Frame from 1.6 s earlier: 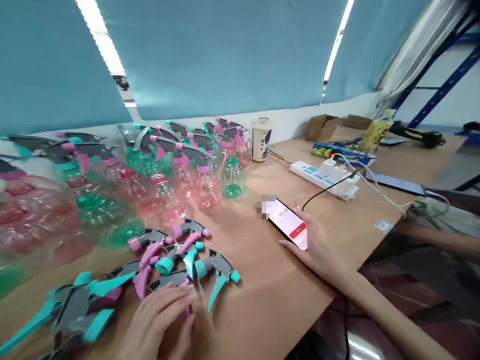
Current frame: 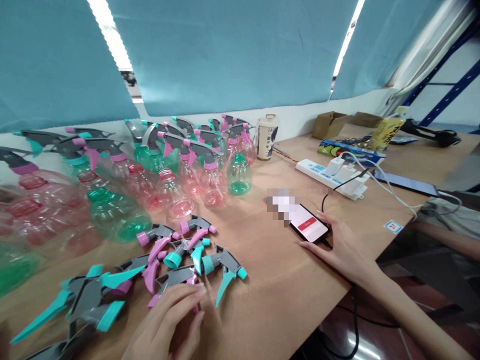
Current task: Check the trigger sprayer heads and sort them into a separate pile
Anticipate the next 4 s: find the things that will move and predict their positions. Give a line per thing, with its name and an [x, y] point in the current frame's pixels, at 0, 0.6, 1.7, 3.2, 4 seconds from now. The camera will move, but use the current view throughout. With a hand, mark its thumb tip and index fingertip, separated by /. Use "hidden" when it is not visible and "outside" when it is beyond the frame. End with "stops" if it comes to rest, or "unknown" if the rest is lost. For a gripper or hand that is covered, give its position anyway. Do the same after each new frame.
black smartphone: [300, 218] [296, 218] hidden [261, 248] [261, 248]
pink and grey sprayer head: [176, 279] [176, 279] [176, 279] [157, 309] [167, 322]
teal and grey sprayer head: [227, 264] [227, 264] [227, 264] [227, 264] [210, 280]
left hand: [193, 316]/[202, 297] [191, 320]/[202, 303] outside/[80, 347] [149, 318]/[151, 307] [154, 335]/[168, 312]
right hand: [305, 244]/[318, 213] [298, 241]/[302, 215] unknown

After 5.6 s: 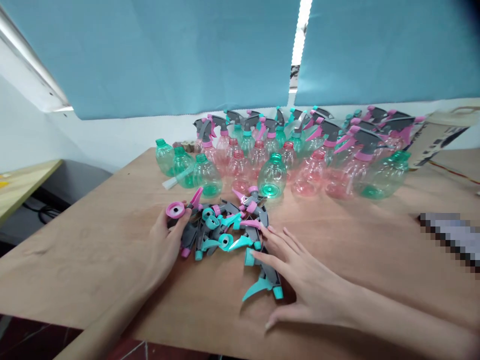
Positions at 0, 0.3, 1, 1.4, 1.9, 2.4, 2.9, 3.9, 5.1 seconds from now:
pink and grey sprayer head: [181, 212] [185, 213] [197, 215] [222, 221] [260, 243] [318, 259] [311, 246] [285, 219] [293, 229]
teal and grey sprayer head: [268, 278] [259, 270] [258, 260] [254, 263] [263, 256] [263, 256] [263, 256] hidden hidden
pink and grey sprayer head: [189, 237] [187, 238] [182, 239] [179, 241] [184, 238] stops
right hand: [267, 335]/[247, 251] [246, 310]/[241, 238] [263, 258]/[258, 211] [256, 271]/[258, 229] [280, 244]/[278, 213] [357, 238]/[351, 234] [330, 264]/[321, 248] [294, 226]/[295, 222] [300, 230]/[307, 231]

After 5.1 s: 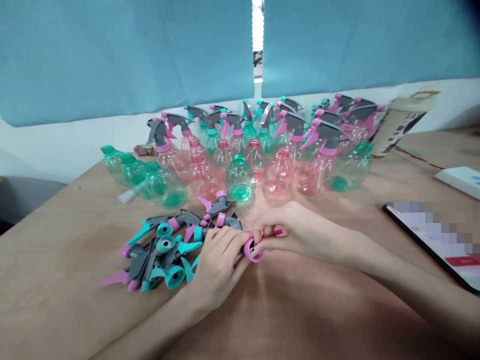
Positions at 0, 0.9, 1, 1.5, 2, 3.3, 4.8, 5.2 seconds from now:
pink and grey sprayer head: [251, 248] [245, 241] [245, 241] [243, 240] [250, 248] [251, 248] [257, 258] [263, 284]
left hand: [254, 249]/[255, 244] [253, 246]/[251, 238] [255, 249]/[252, 238] [255, 248]/[250, 237] [256, 253]/[255, 242] [256, 252]/[255, 247] [266, 270]/[258, 252] [245, 295]/[238, 261]
right hand: [256, 251]/[264, 251] [258, 231]/[263, 234] [256, 234]/[262, 239] [256, 247]/[255, 249] [264, 247]/[263, 248] [262, 251]/[262, 254] [266, 284]/[266, 265] [267, 293]/[260, 280]

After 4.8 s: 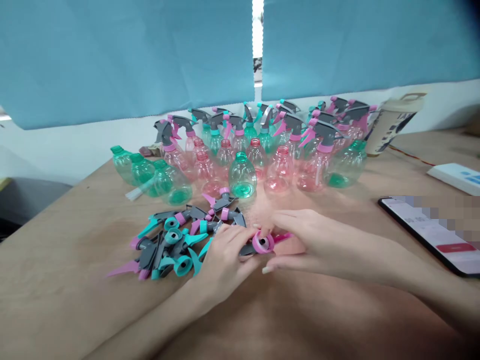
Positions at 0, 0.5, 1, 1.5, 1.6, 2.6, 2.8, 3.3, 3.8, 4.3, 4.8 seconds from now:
pink and grey sprayer head: [259, 243] [266, 266] [274, 282] [305, 255] [304, 245] [308, 201] [308, 201] [308, 201] [315, 225] [258, 220] [315, 238]
teal and grey sprayer head: hidden [222, 268] [222, 268] [247, 306] [262, 322] [267, 322] [267, 322] [267, 322] [271, 326] [244, 310] [234, 286]
pink and grey sprayer head: [145, 258] [145, 258] [152, 258] hidden hidden [197, 273] [197, 273] [197, 273] [194, 276] [173, 278] [159, 282]
teal and grey sprayer head: [178, 265] [178, 265] [178, 265] [222, 274] [237, 282] hidden hidden hidden hidden hidden hidden
clear green bottle: [243, 176] [243, 176] [243, 176] [243, 176] [243, 176] [260, 177] [247, 178] [239, 176] stops
left hand: [268, 254]/[261, 239] [249, 277]/[242, 248] [157, 236]/[159, 217] [204, 245]/[201, 223] [217, 255]/[214, 228] [262, 192]/[258, 195] [252, 189]/[239, 192] [240, 192]/[232, 200] [282, 354]/[284, 275] [255, 337]/[257, 272] [236, 307]/[243, 265]
right hand: [269, 264]/[268, 248] [269, 275]/[263, 264] [278, 299]/[273, 282] [314, 261]/[306, 242] [314, 232]/[303, 225] [297, 188]/[311, 192] [284, 185]/[303, 190] [287, 182]/[301, 190] [306, 203]/[306, 210] [253, 206]/[253, 211] [307, 218]/[305, 224]

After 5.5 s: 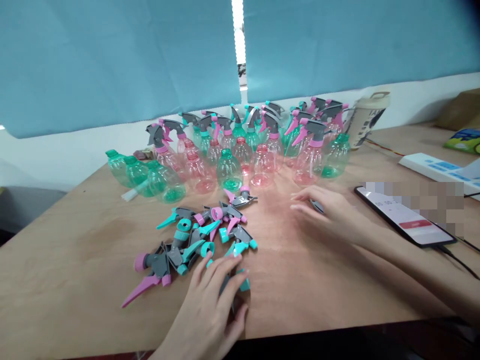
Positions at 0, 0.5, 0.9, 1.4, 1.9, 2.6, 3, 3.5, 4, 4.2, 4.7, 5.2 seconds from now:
teal and grey sprayer head: [234, 283] [239, 263] [244, 246] [264, 241] [260, 239] [259, 237] [255, 234] stops
pink and grey sprayer head: [155, 268] [155, 268] [145, 277] [143, 270] stops
right hand: [298, 208]/[296, 205] [241, 258]/[231, 196] [218, 251]/[209, 211] [280, 232]/[276, 236] [275, 241]/[268, 246] [266, 224]/[267, 234] [272, 229]/[262, 232] [264, 225]/[255, 227] [268, 225]/[262, 231] [267, 227]/[258, 229] [263, 229]/[263, 231] [263, 226]/[263, 230]

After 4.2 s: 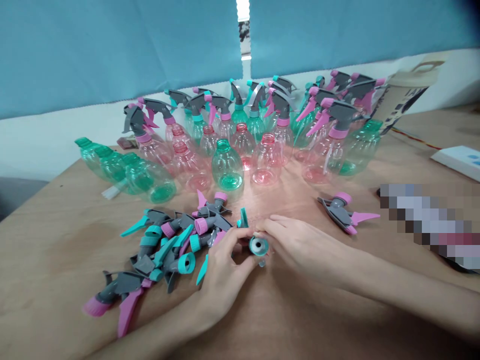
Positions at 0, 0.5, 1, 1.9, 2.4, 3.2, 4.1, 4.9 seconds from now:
right hand: [273, 243]/[262, 245] [269, 249]/[268, 251] [268, 245]/[268, 249] [268, 241]/[263, 250] [265, 248]/[260, 246] [264, 248]/[254, 238] [273, 243]/[254, 244] [266, 246]/[263, 244]

